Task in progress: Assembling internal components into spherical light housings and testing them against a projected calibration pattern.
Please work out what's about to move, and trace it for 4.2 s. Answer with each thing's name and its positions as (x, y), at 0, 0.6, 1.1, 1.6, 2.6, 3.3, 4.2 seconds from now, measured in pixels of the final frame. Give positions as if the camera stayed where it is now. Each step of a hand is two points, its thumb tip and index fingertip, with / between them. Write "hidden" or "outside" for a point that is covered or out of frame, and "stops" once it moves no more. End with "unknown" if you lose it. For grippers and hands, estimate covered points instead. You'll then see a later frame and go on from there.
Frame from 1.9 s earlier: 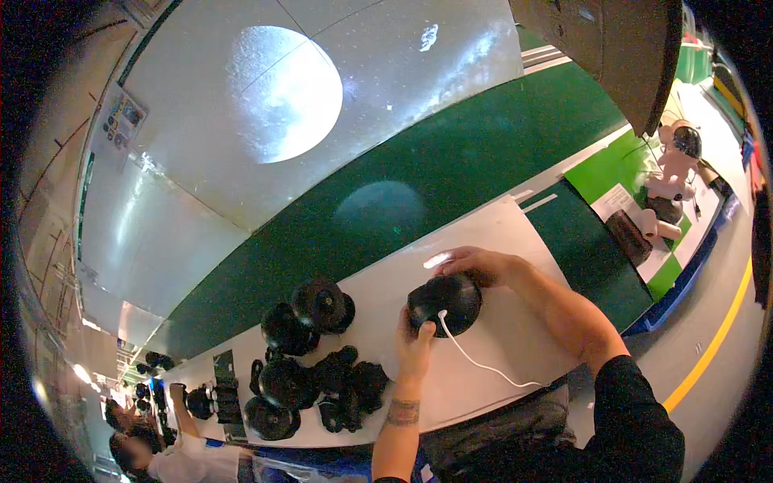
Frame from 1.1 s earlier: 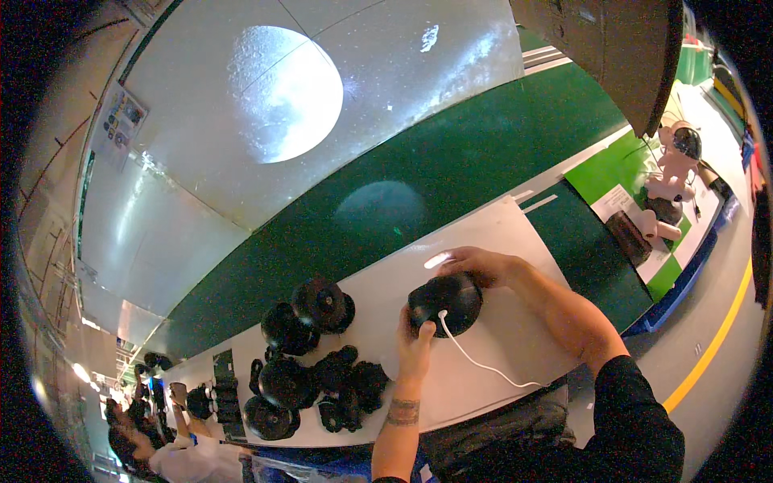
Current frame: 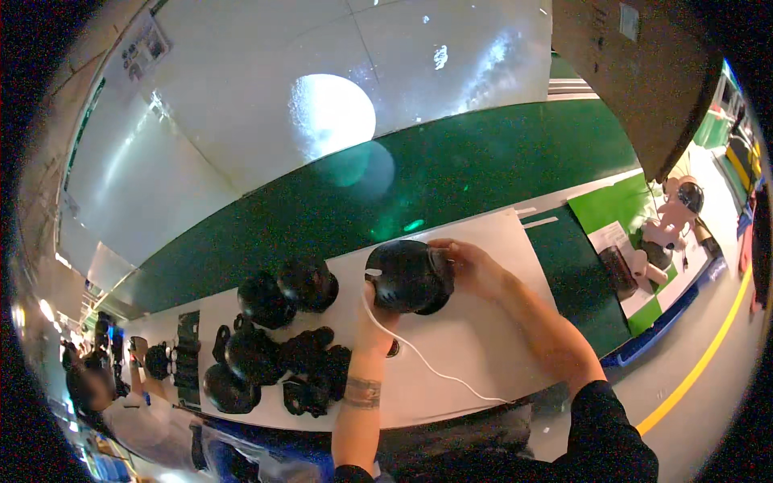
black spherical projector housing: (408, 277) (399, 281) (393, 287) (428, 286) (406, 289) (408, 294) (443, 298)
white power cable: (423, 360) (423, 360) (423, 360) (423, 360) (450, 335) (450, 358) (450, 358)
left hand: (364, 279)/(387, 263) (339, 292)/(368, 266) (319, 302)/(357, 268) (393, 299)/(383, 286) (444, 309)/(394, 266) (449, 320)/(401, 271) (457, 347)/(411, 284)
right hand: (450, 243)/(427, 244) (452, 241)/(430, 245) (452, 241)/(425, 245) (444, 238)/(428, 242) (429, 285)/(426, 273) (437, 313)/(432, 254) (474, 324)/(456, 281)

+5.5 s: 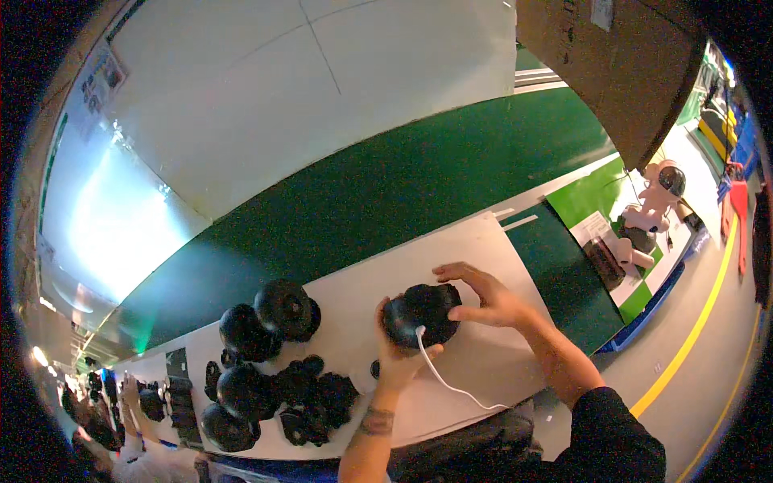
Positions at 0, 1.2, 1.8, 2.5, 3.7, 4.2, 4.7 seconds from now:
black spherical projector housing: (420, 316) (354, 224) (228, 304) stops
black spherical projector housing: (286, 310) (286, 310) (283, 311) (401, 312) (415, 335) stops
white power cable: (449, 386) (485, 335) (483, 328) (496, 315) (518, 326) (502, 346) (486, 366)
left hand: (445, 352)/(389, 299) (351, 229)/(321, 218) (283, 297)/(251, 287) (410, 335)/(374, 282) (409, 375)/(399, 306) (407, 377)/(404, 312) (410, 371)/(407, 312)
right hand: (451, 325)/(438, 289) (448, 285)/(445, 276) (444, 282)/(435, 277) (453, 260)/(437, 255) (461, 338)/(461, 325) (447, 346)/(443, 340) (440, 352)/(432, 349)

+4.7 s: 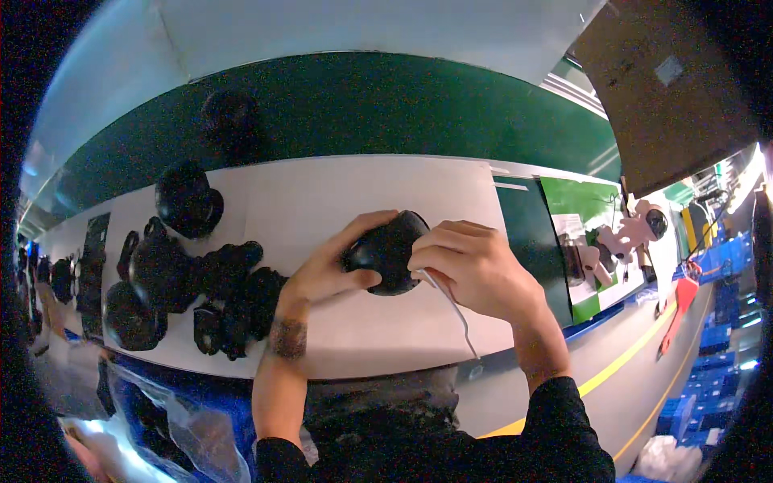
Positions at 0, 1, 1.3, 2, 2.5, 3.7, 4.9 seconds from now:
black spherical projector housing: (386, 251) (410, 252) (413, 249) (410, 259) (408, 261) (407, 259) (379, 267)
white power cable: (455, 308) (469, 304) (457, 308) (459, 309) (458, 316) (466, 316) (449, 354)
left hand: (377, 287)/(393, 219) (398, 270)/(389, 206) (385, 254)/(369, 215) (404, 278)/(383, 229) (405, 284)/(383, 230) (404, 284)/(380, 232) (393, 299)/(370, 233)
right hand: (425, 272)/(422, 264) (428, 274)/(433, 249) (416, 277)/(434, 218) (429, 279)/(437, 267) (422, 280)/(433, 265) (440, 288)/(444, 278) (454, 347)/(476, 351)

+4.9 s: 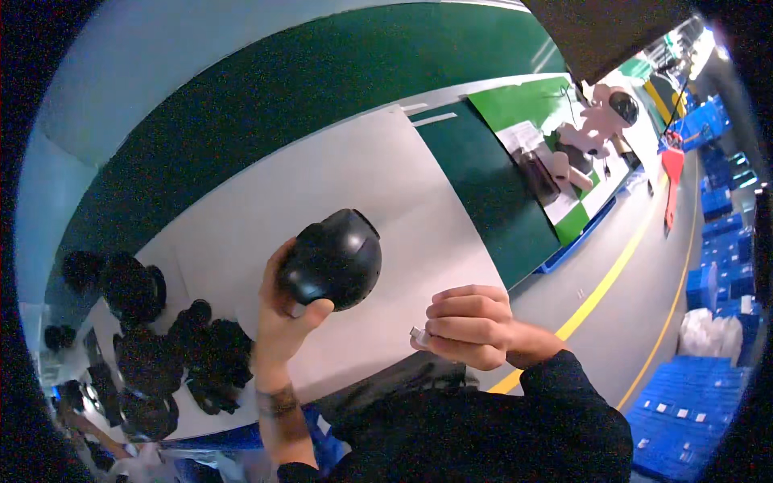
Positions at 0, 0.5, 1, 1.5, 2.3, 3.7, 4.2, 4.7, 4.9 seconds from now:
black spherical projector housing: (330, 261) (336, 267) (341, 255) (337, 264) (367, 240) (361, 229) (355, 228) (354, 237) (347, 232)
white power cable: (419, 338) (430, 344) (450, 340) (413, 328) (452, 300) (408, 302) stops
left hand: (333, 305)/(293, 240) (344, 313)/(290, 245) (345, 279)/(294, 235) (349, 299)/(283, 240) (387, 281)/(315, 216) (351, 255)/(316, 214) (330, 234)/(332, 230) (359, 284)/(315, 218) (344, 267)/(316, 221)
right hand: (415, 335)/(434, 339) (433, 339)/(455, 341) (434, 328)/(463, 323) (395, 307)/(412, 292) (435, 273)/(439, 258) (393, 273)/(388, 177) (380, 253)/(384, 186) (388, 272)/(381, 197) (383, 264)/(377, 189)

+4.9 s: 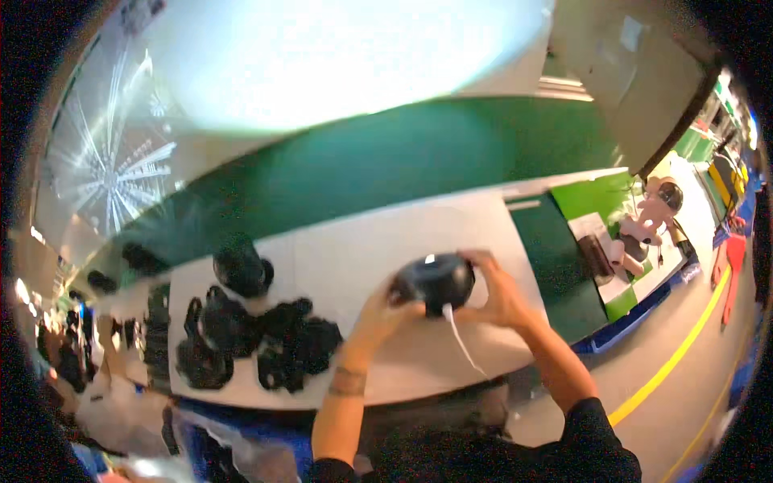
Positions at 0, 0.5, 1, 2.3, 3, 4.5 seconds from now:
white slide tray with dark disc: (367, 317) (367, 317) (367, 317) (367, 317) (379, 305) hidden
left hand: (426, 306)/(410, 268) (362, 335)/(345, 295) (392, 341)/(379, 306) (347, 302)/(324, 267) (379, 316)/(379, 299) (301, 312)/(289, 295)
right hand: (456, 314)/(464, 253) (451, 317)/(456, 242) (454, 314)/(457, 240) (450, 316)/(453, 242) (449, 314)/(453, 240) (347, 302)/(336, 274)

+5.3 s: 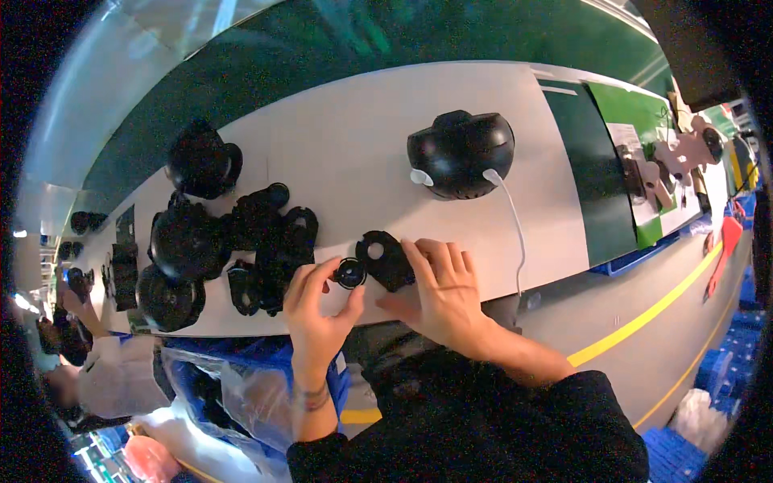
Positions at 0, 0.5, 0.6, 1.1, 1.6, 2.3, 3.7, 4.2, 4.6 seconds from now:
small round black lens: (350, 273) (356, 263) (355, 263) (318, 264) (382, 319) (388, 295) (383, 255) (379, 251) hidden
left hand: (357, 287)/(339, 261) (362, 278)/(345, 250) (359, 278)/(344, 250) (283, 264)/(338, 265) (363, 310)/(383, 303) (363, 293)/(382, 311) (396, 304)/(391, 285) (395, 304)/(392, 285) (398, 256)/(372, 232)
right hand: (392, 301)/(409, 239) (395, 307)/(407, 246) (393, 308)/(405, 246) (394, 308)/(407, 248) (398, 328)/(396, 278) (397, 319)/(398, 271) (401, 269)/(381, 239) (391, 266)/(388, 231) (557, 156)/(557, 150)

